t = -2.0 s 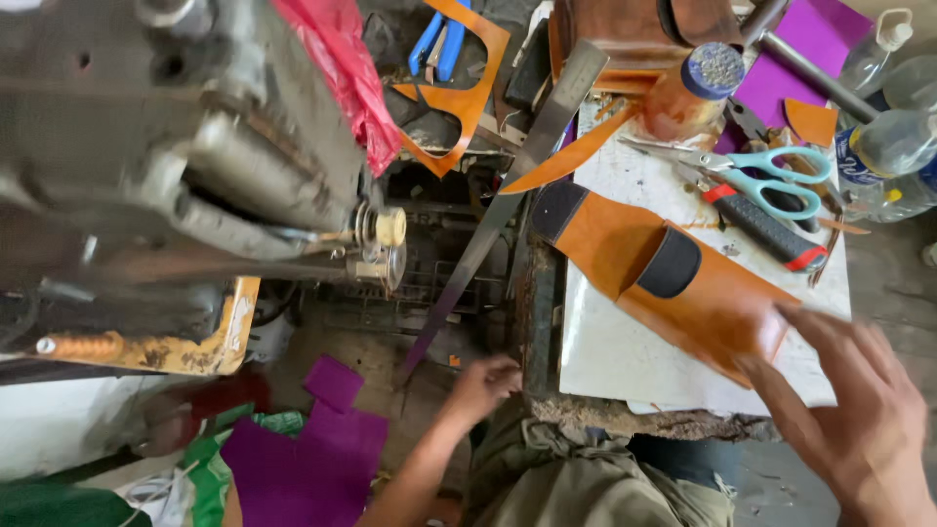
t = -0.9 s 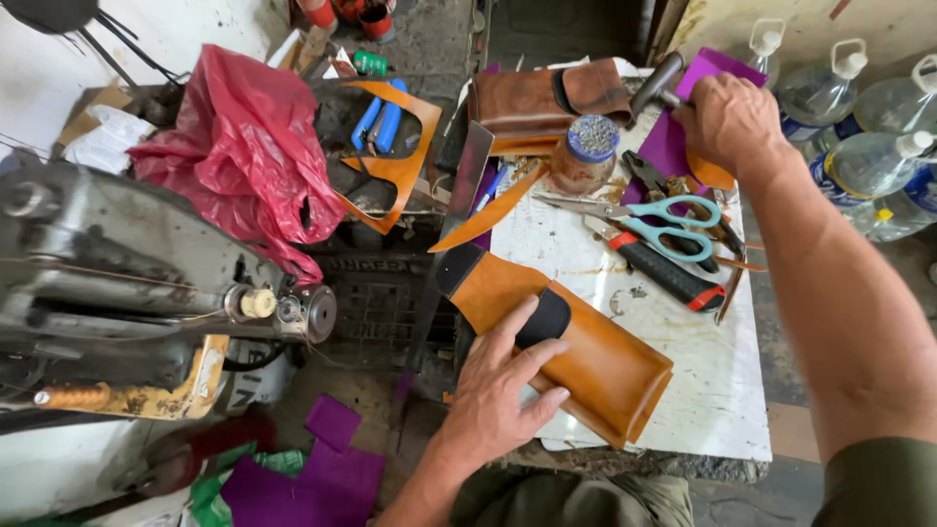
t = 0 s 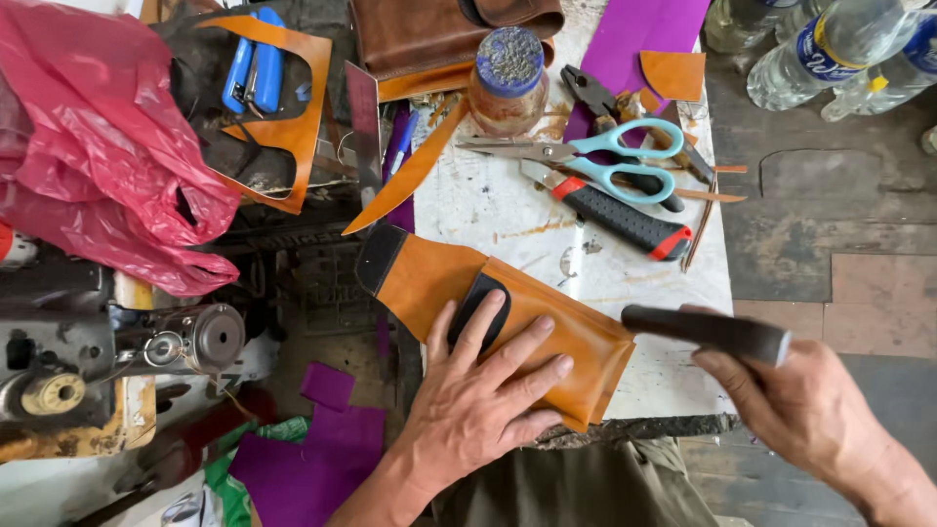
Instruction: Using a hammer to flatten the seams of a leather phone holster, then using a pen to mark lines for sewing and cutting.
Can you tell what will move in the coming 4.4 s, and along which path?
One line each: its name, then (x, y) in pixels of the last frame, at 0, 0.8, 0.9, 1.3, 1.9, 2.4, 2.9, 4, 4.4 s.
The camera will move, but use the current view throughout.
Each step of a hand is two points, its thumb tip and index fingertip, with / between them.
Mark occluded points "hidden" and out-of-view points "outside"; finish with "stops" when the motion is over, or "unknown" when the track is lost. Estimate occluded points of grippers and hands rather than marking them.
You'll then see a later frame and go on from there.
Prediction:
tan leather phone holster: (512, 325) (512, 326) (510, 327) (507, 326) (501, 323) (507, 329) (472, 335) (470, 319) (470, 319)
metal hammer: (725, 344) (554, 275) (564, 284) (544, 267) (561, 287) (728, 386) (700, 367) (614, 285) (626, 268)
left hand: (563, 416)/(566, 361) (557, 428)/(560, 358) (555, 431)/(556, 357) (552, 427)/(554, 356) (549, 418)/(549, 354) (540, 433)/(551, 357) (531, 362)/(537, 293) (524, 359)/(549, 303) (523, 371)/(545, 318)
right hand: (710, 367)/(722, 371) (554, 294)/(517, 253) (572, 302)/(527, 267) (545, 287)/(517, 250) (568, 301)/(518, 274) (717, 404)/(690, 343) (686, 388)/(679, 339) (600, 305)/(624, 327) (611, 289)/(636, 300)

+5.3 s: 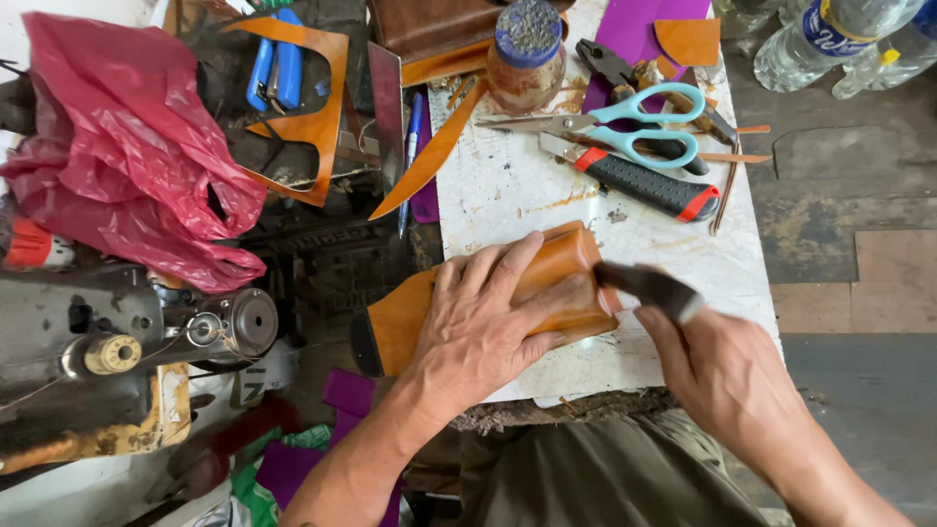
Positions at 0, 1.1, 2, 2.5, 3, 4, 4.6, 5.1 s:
tan leather phone holster: (495, 296) (531, 357) (540, 345) (548, 343) (546, 345) (542, 343) (539, 365) (458, 372)
metal hammer: (659, 297) (711, 290) (615, 286) (608, 270) (590, 200) (646, 356) (598, 199) (576, 193)
left hand: (549, 340)/(576, 289) (541, 269)/(504, 216) (544, 266)/(539, 225) (547, 268)/(539, 224) (547, 264)/(545, 239) (546, 267)/(539, 234) (582, 318)/(543, 244) (522, 390)/(550, 323)
right hand: (649, 324)/(668, 327) (701, 323)/(718, 343) (610, 318)/(605, 280) (604, 298)/(598, 266) (584, 227)/(592, 217) (632, 381)/(629, 326) (592, 228)/(626, 228) (554, 212)/(563, 197)

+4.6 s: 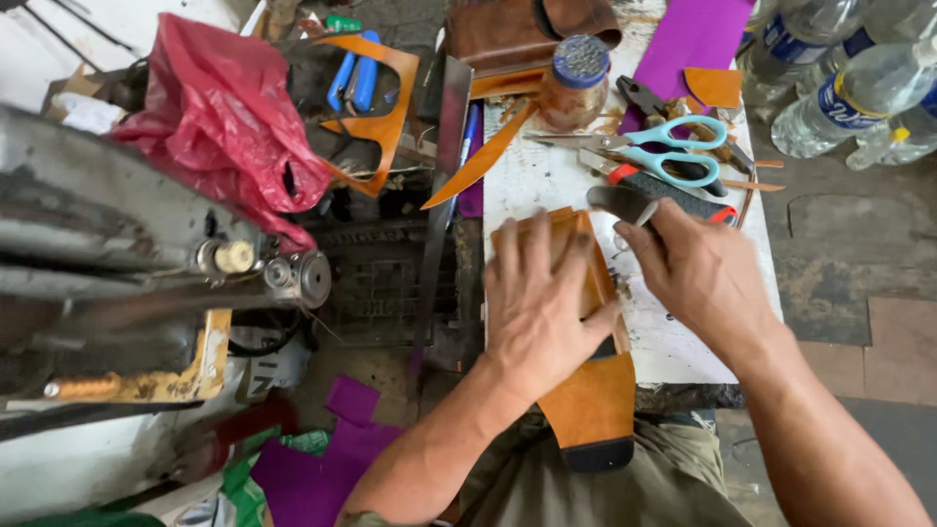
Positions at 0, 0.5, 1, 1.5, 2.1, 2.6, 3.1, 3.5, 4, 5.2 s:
tan leather phone holster: (574, 340) (500, 338) (558, 312) (572, 313) (574, 313) (574, 313) (583, 302) (581, 306) (596, 303) (620, 327)
metal hammer: (632, 212) (612, 209) (574, 195) (585, 203) stops
blue ballpoint pen: (464, 151) (464, 151) (464, 151) (464, 151) (430, 259) (677, 452) (824, 393) (710, 432) (718, 424) (827, 349)
left hand: (614, 306)/(585, 238) (554, 367)/(586, 306) (551, 344)/(581, 293) (467, 252)/(465, 274) (413, 320)/(403, 343) (596, 478)/(592, 459) (532, 369)/(529, 353) (541, 376)/(526, 357) (591, 360)/(620, 276) (621, 406)/(615, 315)
right hand: (628, 231)/(657, 234) (593, 219)/(603, 206) (594, 201)/(591, 189) (651, 370)/(656, 296) (757, 344)/(739, 292) (646, 479)/(608, 446) (775, 401)/(766, 386) (690, 422)/(700, 384) (683, 422)/(700, 385) (775, 337)/(785, 337)

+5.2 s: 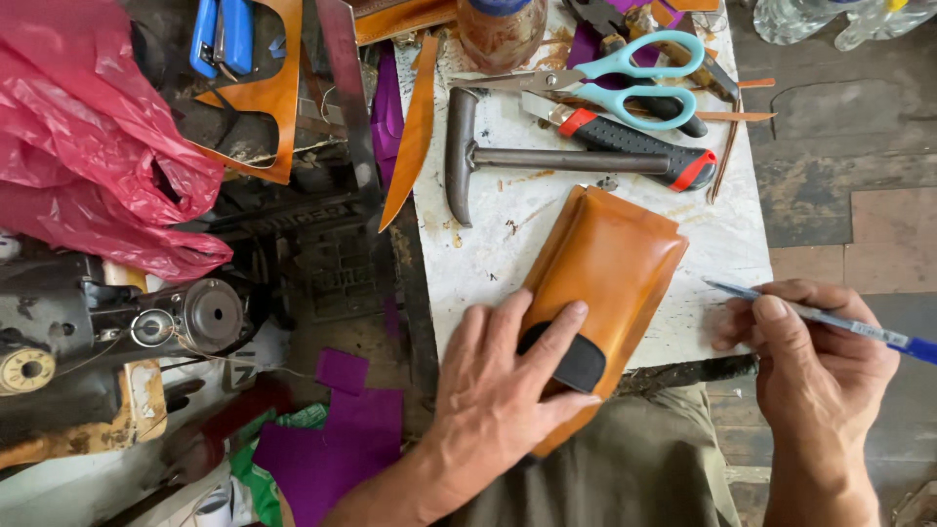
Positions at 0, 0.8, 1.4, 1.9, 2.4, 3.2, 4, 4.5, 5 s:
tan leather phone holster: (586, 315) (589, 344) (594, 349) (593, 348) (595, 346) (594, 345) (594, 346) (595, 345) (587, 322)
blue ballpoint pen: (827, 319) (855, 279) (828, 265) (826, 264) (820, 259) (822, 258) (820, 259) (898, 279) (856, 365)
left hand: (595, 398)/(577, 306) (621, 372)/(645, 313) (625, 370)/(651, 314) (626, 371)/(651, 315) (626, 371)/(649, 315) (626, 372)/(652, 316) (628, 371)/(651, 315) (619, 420)/(646, 314) (587, 364)/(633, 278)
right hand: (765, 303)/(776, 301) (752, 247)/(748, 262) (732, 232)/(726, 250) (727, 234)/(722, 248) (724, 229)/(722, 245) (726, 230)/(720, 247) (724, 228)/(721, 244) (814, 235)/(828, 243) (745, 319)/(762, 322)

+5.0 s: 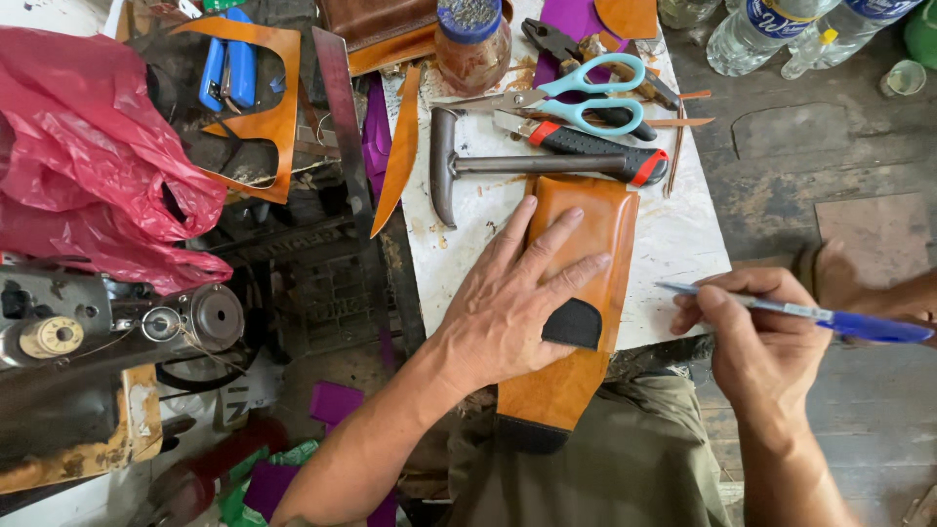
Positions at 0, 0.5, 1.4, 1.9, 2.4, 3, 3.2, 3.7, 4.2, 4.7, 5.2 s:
tan leather phone holster: (567, 305) (569, 304) (570, 302) (569, 303) (569, 302) (569, 302) (570, 302) (568, 304) (560, 311) (565, 299) (495, 296)
blue ballpoint pen: (798, 310) (734, 371) (729, 370) (730, 370) (730, 370) (731, 369) (732, 369) (771, 343) (810, 242) (739, 224) (749, 348)
left hand: (570, 347)/(604, 257) (571, 347)/(603, 260) (574, 348)/(602, 260) (574, 349)/(603, 262) (573, 346)/(603, 260) (572, 343)/(601, 260) (573, 340)/(602, 261) (565, 350)/(596, 255) (510, 324)/(568, 296) (594, 355)/(570, 289) (507, 365)/(551, 302)
right hand: (706, 288)/(722, 290) (650, 355)/(658, 365) (647, 354)/(652, 359) (647, 352)/(654, 360) (646, 351)/(653, 361) (650, 347)/(654, 357) (648, 347)/(656, 359) (696, 334)/(703, 340) (762, 212)/(745, 191) (691, 205)/(678, 174) (695, 327)/(677, 295)

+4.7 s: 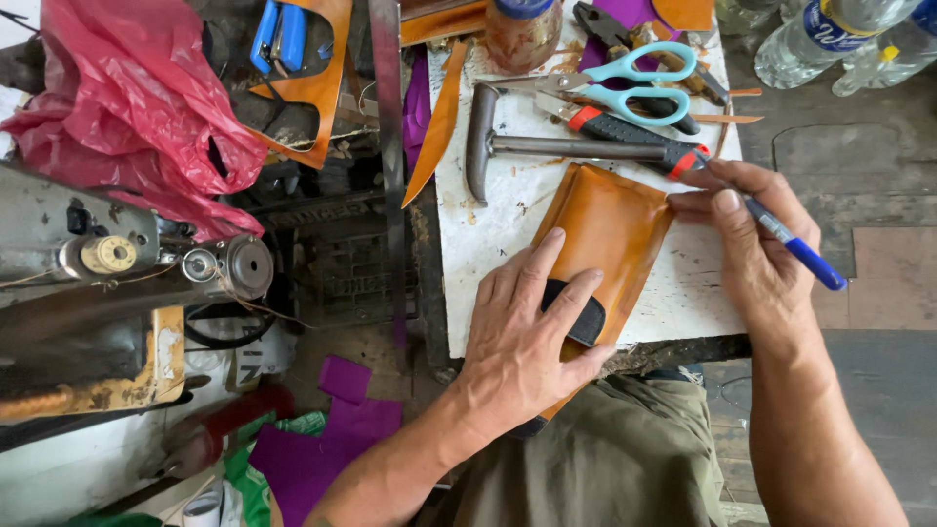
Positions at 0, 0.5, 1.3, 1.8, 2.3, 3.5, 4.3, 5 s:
tan leather phone holster: (586, 285) (516, 276) (529, 293) (528, 299) (525, 308) (564, 252) stops
blue ballpoint pen: (772, 224) (769, 349) (744, 353) (766, 361) (746, 398) (789, 283) (774, 246) (737, 241)
left hand: (609, 345)/(591, 275) (521, 346)/(572, 286) (550, 367)/(609, 350) (472, 278)/(451, 240) (486, 330)/(461, 322) (589, 332)/(592, 261) (593, 322)/(608, 292) (593, 321)/(603, 290)
right hand: (723, 200)/(713, 170) (715, 324)/(699, 292) (688, 321)/(662, 299) (719, 323)/(704, 303) (684, 369)/(699, 351) (707, 265)/(706, 260) (702, 235)/(703, 240) (660, 229)/(663, 236)

